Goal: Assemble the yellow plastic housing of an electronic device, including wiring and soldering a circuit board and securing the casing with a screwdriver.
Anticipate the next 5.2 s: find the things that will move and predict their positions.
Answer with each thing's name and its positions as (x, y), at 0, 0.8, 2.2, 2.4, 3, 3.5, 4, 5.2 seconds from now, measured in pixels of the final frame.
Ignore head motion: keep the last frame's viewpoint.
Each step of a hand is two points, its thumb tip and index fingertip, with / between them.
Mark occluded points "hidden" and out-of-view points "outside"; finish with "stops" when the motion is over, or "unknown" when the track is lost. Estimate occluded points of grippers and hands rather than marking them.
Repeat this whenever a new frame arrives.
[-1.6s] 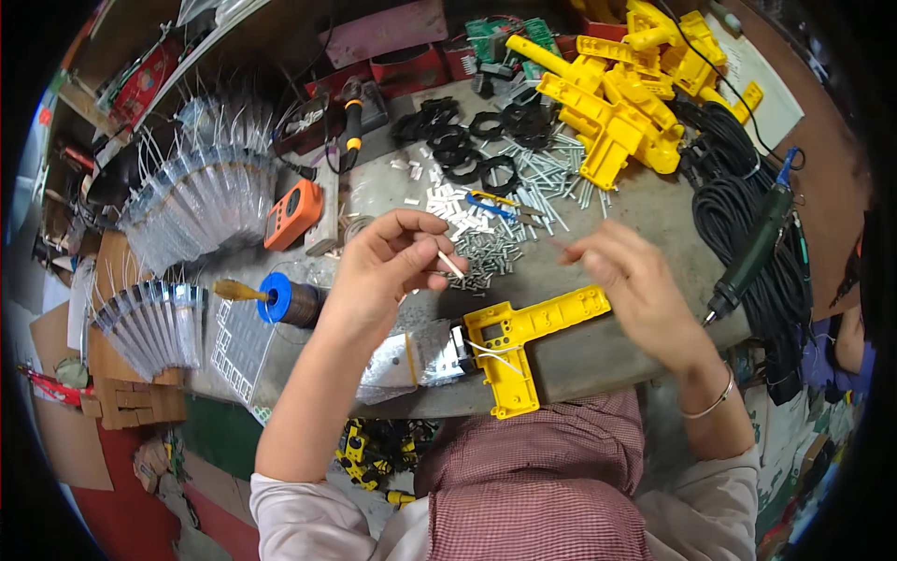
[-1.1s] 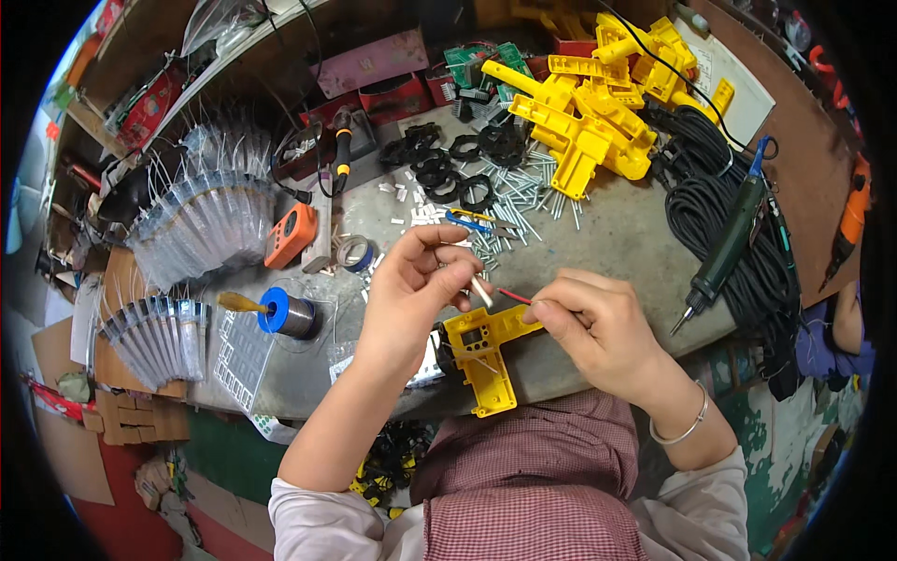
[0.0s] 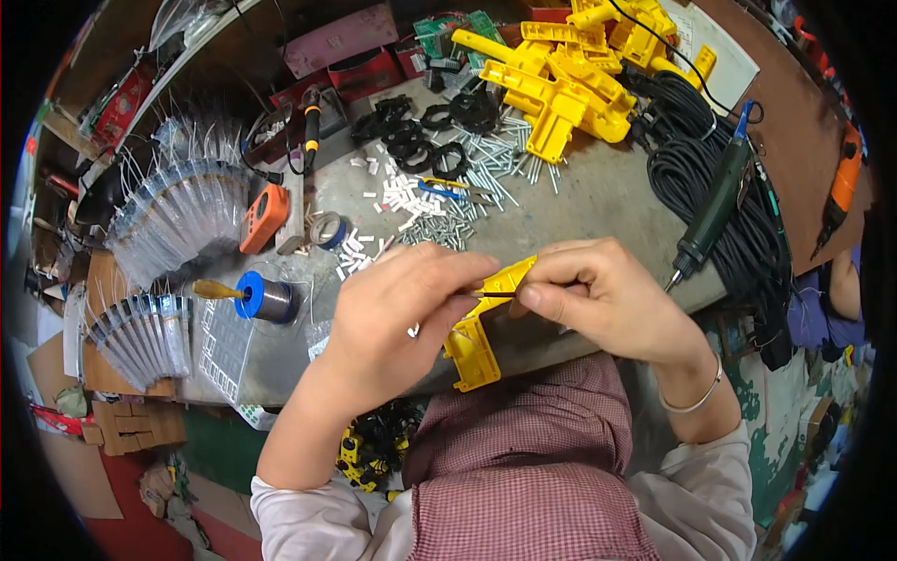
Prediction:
green circuit board with heat sink and leads: hidden hidden (593, 267) (572, 292) (534, 331) (542, 305) (505, 334) (460, 343)
left hand: (454, 295)/(476, 261) (477, 278)/(449, 230) (447, 344)/(437, 327) (442, 354)/(432, 315) (510, 308)/(480, 236) (484, 320)/(485, 323) (422, 322)/(430, 307) (402, 346)/(418, 323)
right hand: (526, 294)/(527, 297) (522, 275)/(532, 274) (598, 264)/(584, 257) (574, 300)/(563, 287) (557, 334)/(547, 337) (556, 318)/(557, 318) (530, 353)/(538, 327) (517, 374)/(509, 332)

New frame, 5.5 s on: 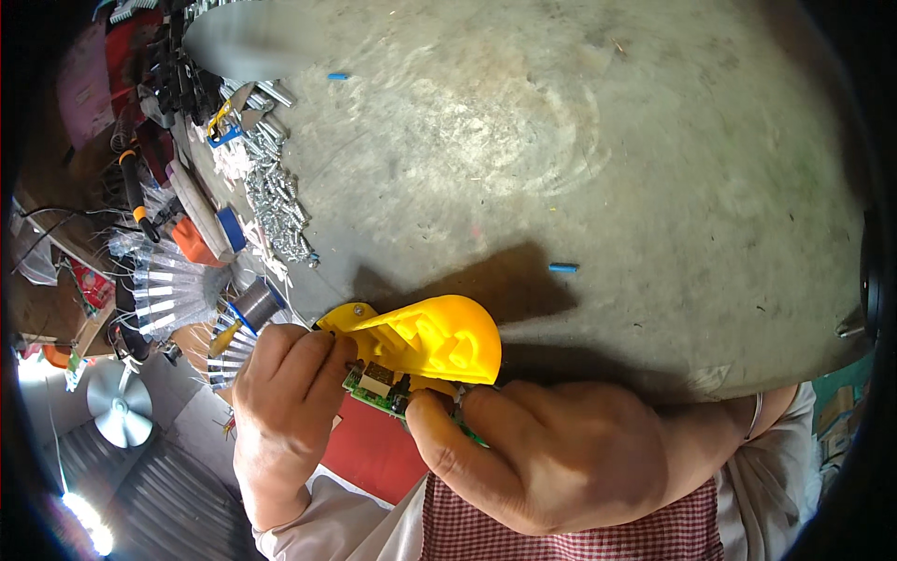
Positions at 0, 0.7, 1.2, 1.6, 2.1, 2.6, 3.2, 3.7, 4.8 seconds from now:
green circuit board with heat sink and leads: (383, 391) (437, 361) (414, 358) (407, 339) (396, 353) (386, 360) (405, 352) (419, 359) (403, 360)
black and orange soldering iron: (132, 185) (132, 185) (132, 185) (132, 185) (132, 185) (132, 185) (132, 185) (132, 185) (270, 329)
left hand: (336, 382)/(339, 338) (371, 345)/(354, 334) (416, 375)/(380, 370) (389, 370)/(369, 366) (406, 368)/(380, 371) (404, 370)/(383, 372) (411, 361)/(401, 364) (430, 375)/(418, 375) (410, 360)/(398, 359)
right hand: (466, 449)/(422, 402) (489, 397)/(453, 347) (444, 402)/(423, 352) (443, 385)/(401, 323) (447, 387)/(420, 365) (457, 387)/(445, 379) (210, 269)/(192, 232) (150, 89)/(116, 92) (120, 319)/(185, 274)

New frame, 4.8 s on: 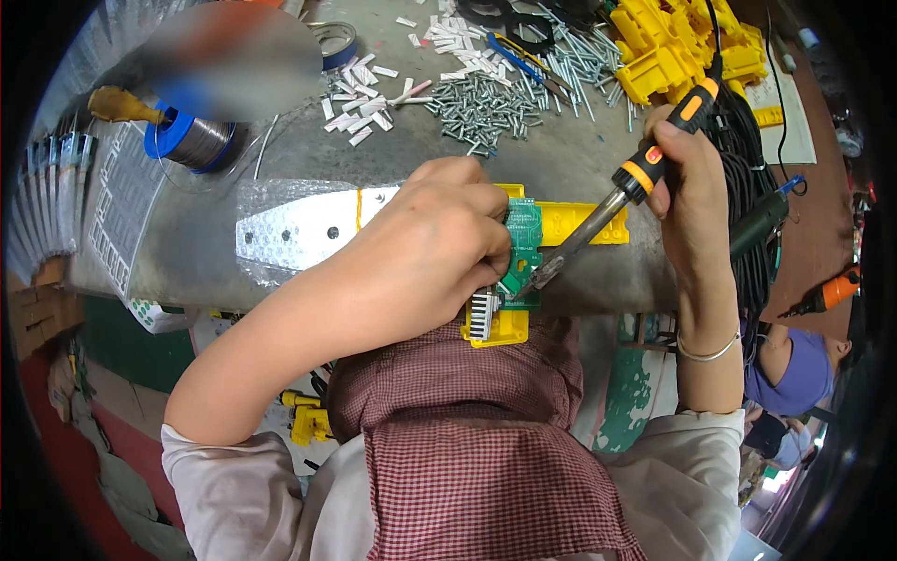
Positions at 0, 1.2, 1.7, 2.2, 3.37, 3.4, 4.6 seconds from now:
black and orange soldering iron: (642, 171) (634, 178) (632, 180) (622, 170) (558, 131) (558, 132) (622, 154)
right hand: (660, 119)/(646, 141) (642, 135)/(636, 137) (644, 129)/(637, 142) (627, 116)/(628, 144) (540, 80)/(557, 104) (540, 79)/(557, 102) (623, 91)/(618, 120)

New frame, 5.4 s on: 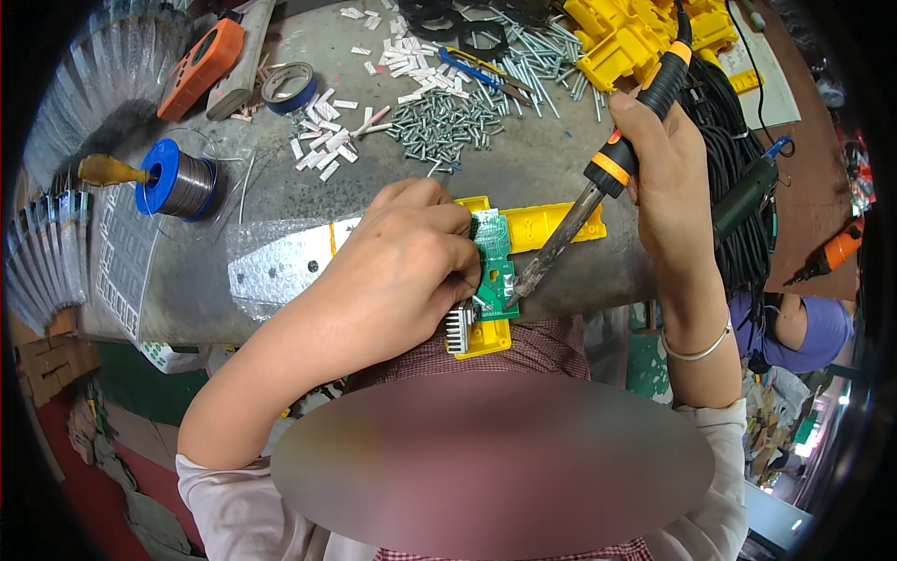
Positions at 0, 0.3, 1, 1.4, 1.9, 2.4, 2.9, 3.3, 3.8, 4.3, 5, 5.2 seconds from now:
green circuit board with heat sink and leads: (495, 265) (494, 265) (492, 264) (490, 260) (491, 264) (491, 264) (491, 264) (479, 246) (494, 255) (494, 253) (496, 264) (506, 252)
black and orange soldering iron: (614, 163) (616, 164) (625, 166) (629, 164) (630, 158) (617, 157) (622, 154) (623, 155) (626, 148) (610, 147) outside outside
left hand: (457, 285)/(462, 275) (457, 284)/(462, 275) (469, 335)/(463, 286) (476, 348)/(469, 293) (434, 201)/(429, 179) (462, 270)/(461, 259) (475, 361)/(452, 290) (456, 347)/(477, 292) (459, 234)/(469, 206) (461, 271)/(469, 255) (478, 275)/(492, 248) (502, 281)/(517, 246)
right hand: (618, 90)/(621, 118) (616, 103)/(623, 129) (630, 101)/(624, 127) (631, 96)/(629, 120) (631, 92)/(628, 114) (615, 93)/(610, 111) (621, 87)/(610, 100) (620, 89)/(611, 108) (631, 79)/(618, 104) (611, 82)/(600, 106) outside outside

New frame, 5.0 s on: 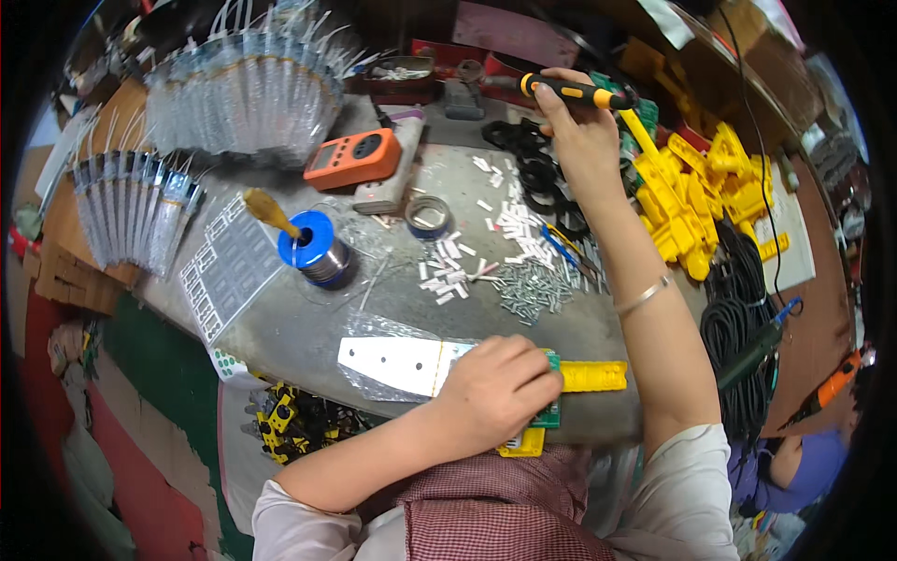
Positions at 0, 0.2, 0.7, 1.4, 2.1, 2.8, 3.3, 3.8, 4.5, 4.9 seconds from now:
green circuit board with heat sink and leads: (548, 393) (556, 385) (547, 370) (545, 389) stops
black and orange soldering iron: (549, 88) (523, 71) (502, 66) (481, 88) stops
blue and yellow snips: (568, 252) (568, 252) (568, 252) (568, 245) (622, 195) (518, 177) (503, 206) (495, 231) (521, 232) (590, 279)
short white wire piece: hidden hidden hidden hidden (472, 234) (461, 188) (472, 169) (476, 202) (487, 227) (532, 270)
left hand: (534, 397)/(551, 381) (549, 405)/(567, 384) (546, 420)/(563, 400) (381, 254)/(383, 246) (446, 225)/(446, 225) (432, 188)/(430, 187) (452, 174)/(447, 175) (467, 207)/(467, 206) (476, 231)/(476, 232) (527, 298)/(522, 295)
right hand: (540, 86)/(542, 79) (509, 69)/(514, 57) (492, 77)/(497, 62) (582, 266)/(583, 242) (607, 198)/(617, 184) (509, 207)/(491, 188) (500, 206)/(489, 231) (492, 203)/(483, 241) (520, 208)/(519, 249) (588, 282)/(602, 254)

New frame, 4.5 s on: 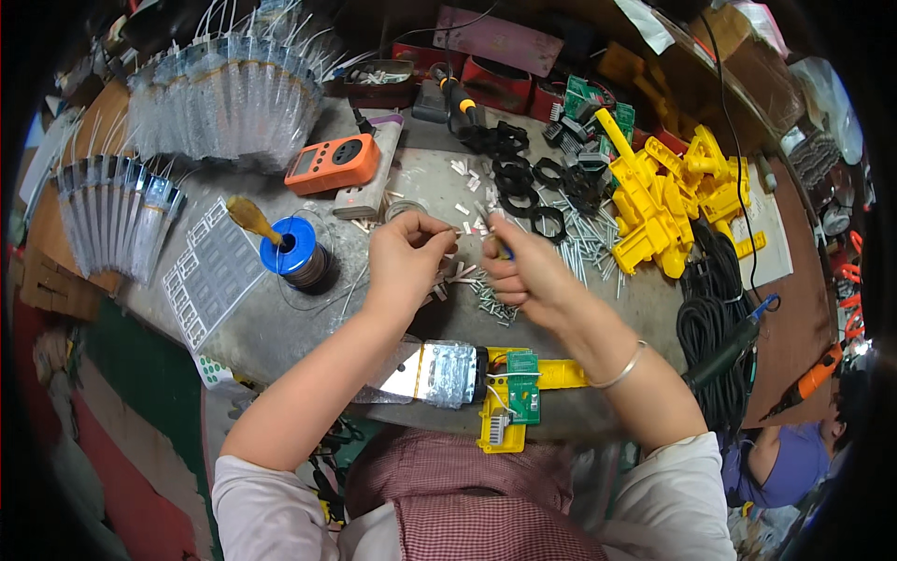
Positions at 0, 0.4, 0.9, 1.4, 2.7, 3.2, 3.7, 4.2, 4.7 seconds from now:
blue and yellow snips: (493, 236) (564, 281) (552, 280) stops
short white wire piece: (460, 231) (505, 273) (575, 341) (559, 343) hidden hidden hidden hidden hidden
left hand: (449, 236)/(449, 237) (500, 301)/(496, 298) (525, 332)/(515, 320) (517, 363)/(514, 357) (515, 365)/(514, 361) (510, 348)/(511, 344) (511, 345)/(509, 341) (514, 358)/(507, 358) (509, 356)/(513, 351)
right hand: (492, 213)/(492, 252) (560, 284)/(573, 256) (577, 351)/(576, 352) (559, 350)/(555, 344) (530, 363)/(541, 362) (570, 314)/(579, 311) (549, 338)/(552, 325) (532, 364)/(542, 357) (534, 350)/(540, 344)

